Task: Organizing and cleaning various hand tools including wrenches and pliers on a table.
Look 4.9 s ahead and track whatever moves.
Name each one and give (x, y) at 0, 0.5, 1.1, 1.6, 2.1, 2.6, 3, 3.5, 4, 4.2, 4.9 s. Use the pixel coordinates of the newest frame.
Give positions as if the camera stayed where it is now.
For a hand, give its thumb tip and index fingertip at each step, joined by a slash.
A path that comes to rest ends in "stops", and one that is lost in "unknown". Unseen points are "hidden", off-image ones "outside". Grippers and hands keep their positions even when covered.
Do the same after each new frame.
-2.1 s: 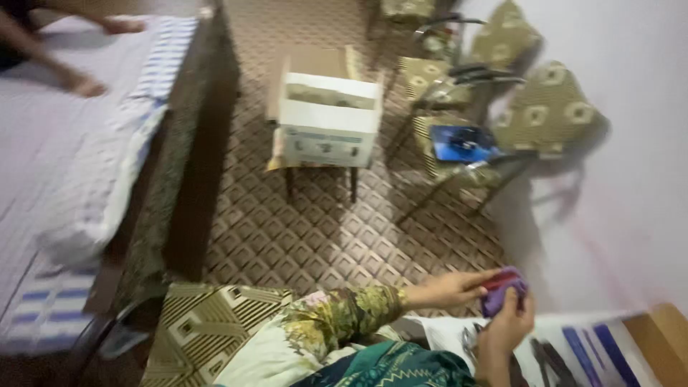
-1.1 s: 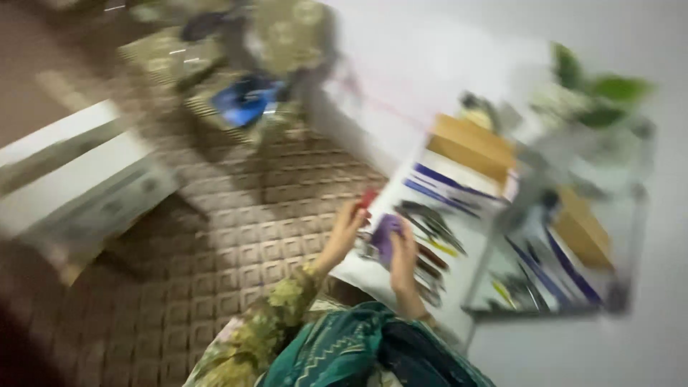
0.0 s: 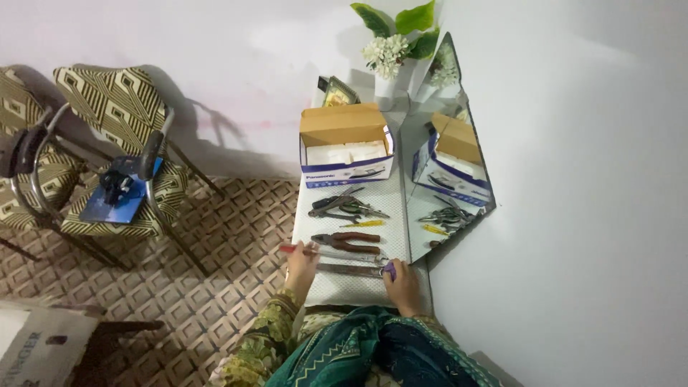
purple cleaning cloth: (389, 270) (391, 266) (358, 265) hidden hidden hidden hidden (369, 256) (401, 288) (400, 286) hidden
red-handled screwdriver: (317, 253) (337, 260) (272, 244) (255, 273) (244, 279) (218, 284) (220, 281) (269, 269) (342, 258) (347, 260) (349, 253)
left hand: (300, 241)/(304, 242) (322, 248)/(328, 253) (249, 243)/(257, 245) (231, 275)/(240, 274) (221, 282)/(229, 281) (192, 292)/(200, 289) (196, 286)/(203, 283) (249, 268)/(258, 268) (325, 251)/(335, 255) (328, 254)/(335, 255) (331, 267)/(325, 243)
right hand: (386, 270)/(392, 261) (378, 261)/(390, 269) (356, 265)/(358, 260) (344, 264)/(350, 255) (345, 259)/(351, 250) unknown

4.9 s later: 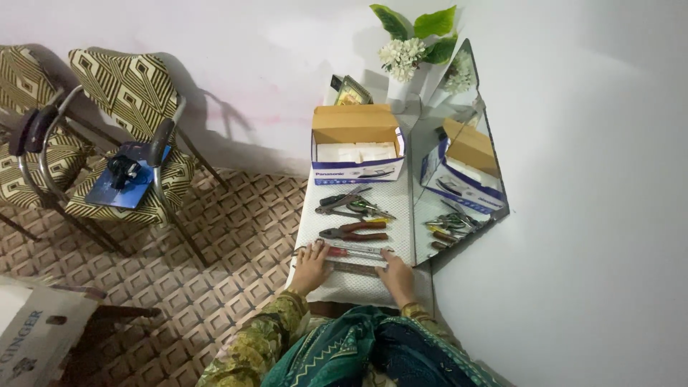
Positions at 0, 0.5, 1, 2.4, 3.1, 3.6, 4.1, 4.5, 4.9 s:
purple cleaning cloth: hidden hidden hidden (399, 258) (335, 267) (367, 267) (341, 219) (340, 233) (349, 238)
right hand: (376, 266)/(382, 250) (377, 265)/(380, 256) (377, 265)/(379, 257) (389, 247)/(393, 248) (336, 287)/(329, 264) (368, 273)/(363, 267) (349, 225)/(343, 216) (348, 243)/(336, 230) (357, 244)/(348, 233)

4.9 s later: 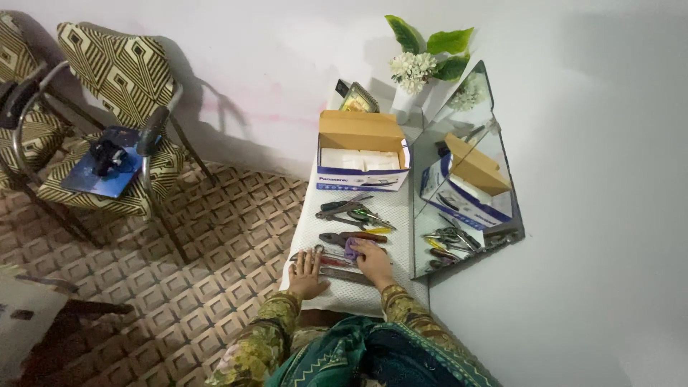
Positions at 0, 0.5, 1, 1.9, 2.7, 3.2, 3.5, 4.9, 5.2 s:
purple cleaning cloth: (351, 249) (362, 251) (363, 246) (360, 251) (362, 250) (361, 251) (361, 252) (364, 224) (340, 226)
small dark open-ended spanner: (340, 219) (340, 219) (340, 219) (339, 217) (320, 216) (310, 225) (313, 223) (332, 212) (331, 218)
left hand: (331, 284)/(318, 250) (325, 277)/(315, 242) (326, 267)/(310, 236) (320, 214)/(322, 206) (308, 211)/(308, 216) (306, 218)/(303, 224) (308, 216)/(304, 215) (326, 214)/(324, 213) (332, 217)/(331, 215)
right hand: (359, 256)/(351, 244) (371, 256)/(364, 247) (371, 252)/(365, 245) (367, 254)/(364, 247) (368, 251)/(365, 246) (367, 252)/(363, 245) (367, 251)/(362, 245) (365, 235)/(364, 220) (341, 237)/(341, 213)

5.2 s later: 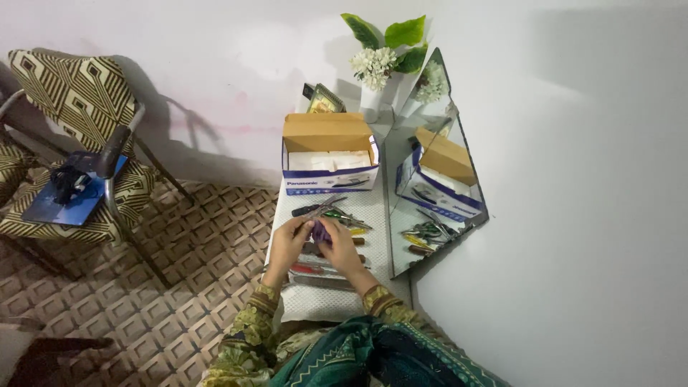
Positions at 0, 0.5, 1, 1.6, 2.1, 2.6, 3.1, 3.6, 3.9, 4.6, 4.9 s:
purple cleaning cloth: (319, 231) (356, 240) (338, 239) (348, 227) (331, 239) (352, 240) (344, 261) stops
small dark open-ended spanner: (308, 224) (276, 218) (301, 242) (298, 249) (305, 257) (304, 248) (312, 233) (317, 241) (314, 240) (317, 235) (317, 235)
left hand: (310, 223)/(310, 221) (258, 215)/(266, 215) (284, 234)/(293, 239) (292, 237)/(295, 259) (304, 240)/(303, 260) (300, 239)/(294, 258) (295, 227)/(291, 251) (293, 238)/(282, 245) (287, 235)/(280, 244) (287, 242)/(281, 242) (290, 240)/(282, 231)
right hand: (321, 241)/(319, 217) (351, 237)/(352, 225) (333, 229)/(332, 223) (348, 222)/(347, 211) (332, 244)/(326, 232) (351, 244)/(354, 232) (342, 271)/(344, 253) stops

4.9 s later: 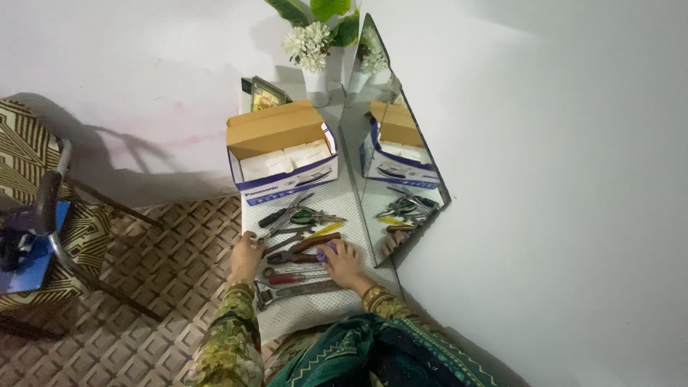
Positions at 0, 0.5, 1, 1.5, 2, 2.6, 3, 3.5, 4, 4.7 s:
small dark spanner: (282, 220) (271, 222) (253, 233) (247, 248) (248, 249) (264, 233) (274, 231) (259, 237) (245, 238) (246, 241)
left hand: (263, 244)/(253, 237) (261, 231)/(256, 229) (227, 236)/(228, 236) (225, 253)/(223, 254) (236, 252)/(233, 250) (247, 237)/(242, 235) (257, 232)/(254, 231) (244, 235)/(240, 236) (232, 237)/(228, 238) (232, 240)/(231, 240)

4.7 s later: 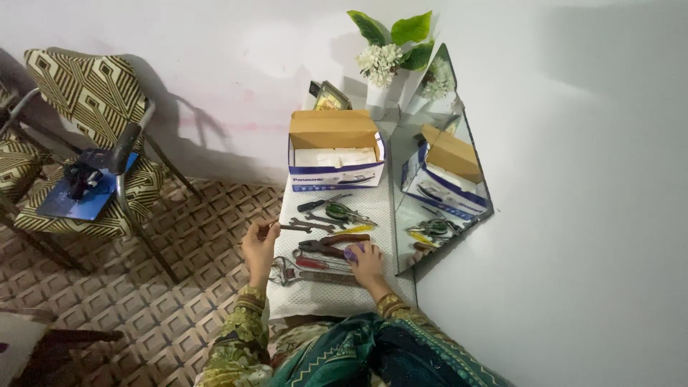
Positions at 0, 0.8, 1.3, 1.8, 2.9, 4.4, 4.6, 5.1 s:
purple cleaning cloth: (351, 253) (324, 272) (322, 274) (325, 275) (330, 274) (339, 263) (340, 262) (346, 258)
small dark spanner: (290, 227) (276, 234) (274, 236) (274, 237) (273, 241) stops
left hand: (276, 224)/(274, 223) (256, 230)/(255, 232) (256, 231)/(254, 233) (257, 231)/(255, 234) (256, 235)/(254, 234) (247, 235)/(247, 236) stops
right hand: (350, 262)/(349, 246) (323, 278)/(323, 270) (324, 280)/(323, 263) (327, 285)/(320, 265) (329, 284)/(327, 267) (337, 270)/(334, 258) (341, 267)/(336, 255) (349, 262)/(343, 253)

